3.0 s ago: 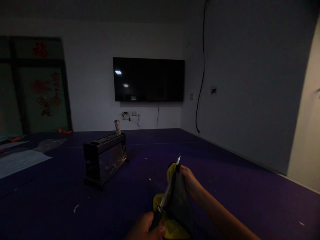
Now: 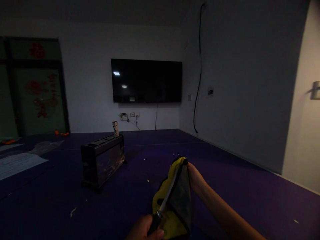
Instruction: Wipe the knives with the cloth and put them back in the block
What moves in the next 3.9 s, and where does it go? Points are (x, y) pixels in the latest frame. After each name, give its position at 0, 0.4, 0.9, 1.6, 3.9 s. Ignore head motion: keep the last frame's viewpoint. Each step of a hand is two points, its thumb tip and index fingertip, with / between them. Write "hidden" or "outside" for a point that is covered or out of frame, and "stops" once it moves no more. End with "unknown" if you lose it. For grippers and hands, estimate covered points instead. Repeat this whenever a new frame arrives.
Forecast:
right hand: (180, 163)/(178, 166) (181, 163)/(181, 165) (181, 163)/(180, 164) (181, 163)/(179, 166) (182, 160)/(185, 165)

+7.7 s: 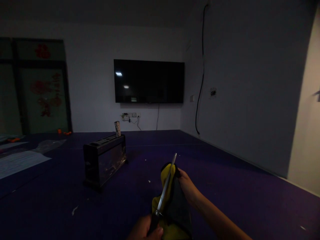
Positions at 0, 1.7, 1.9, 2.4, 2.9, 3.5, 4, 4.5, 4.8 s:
yellow and grey cloth: hidden (173, 211) (173, 212) (174, 210) (177, 203) (176, 203) (175, 204) (174, 208) (173, 210)
left hand: (162, 229)/(158, 233) (161, 227)/(164, 222) (161, 227)/(163, 221) (162, 226)/(162, 231) (165, 232)/(160, 236) (165, 232)/(158, 235) unknown

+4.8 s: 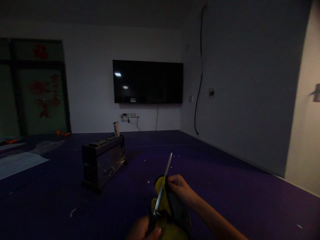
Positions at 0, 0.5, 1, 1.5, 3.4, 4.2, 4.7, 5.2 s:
black-handled knife: (159, 197) (159, 196) (158, 195) (158, 196) (71, 118) (69, 138) (93, 113) (108, 123)
yellow and grey cloth: (172, 211) (172, 216) (172, 219) (171, 223) (166, 226) (166, 226) (164, 227) (161, 220)
left hand: (160, 228)/(158, 233) (160, 228)/(160, 229) (160, 227)/(163, 225) (160, 228)/(162, 231) (48, 127)/(43, 129) (40, 139)/(44, 141) (87, 102)/(93, 104) (108, 118)/(111, 123)
right hand: (163, 184)/(164, 191) (160, 191)/(163, 199) (161, 200)/(166, 207) (160, 207)/(160, 213) (161, 214)/(152, 219) (161, 214)/(156, 219) (159, 214)/(154, 220) (161, 216)/(160, 219)

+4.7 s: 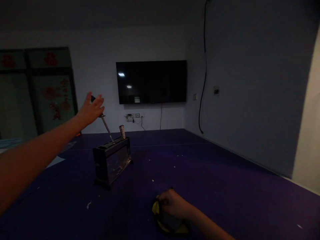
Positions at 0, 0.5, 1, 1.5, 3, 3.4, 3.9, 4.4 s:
black-handled knife: (103, 119) (115, 126) (115, 136) (115, 134) (150, 120) (168, 119) (212, 129) (208, 132)
yellow and grey cloth: (167, 219) (165, 212) (164, 214) (166, 216) (165, 210) stops
dark knife block: (113, 161) (113, 161) (113, 161) (113, 161) (148, 155) (169, 149) (211, 157) (209, 160)
left hand: (97, 110)/(102, 110) (116, 122)/(118, 126) (114, 135)/(117, 140) (105, 135)/(101, 130) (125, 137)/(124, 129) (132, 136)/(130, 130) (132, 139)/(130, 139) (135, 143)/(133, 143)
right hand: (164, 208)/(159, 212) (165, 209)/(165, 212) (165, 210)/(165, 210) (166, 210)/(164, 212) (167, 140)/(168, 129) (184, 138)/(192, 128) (217, 147)/(242, 147) (212, 149)/(238, 150)

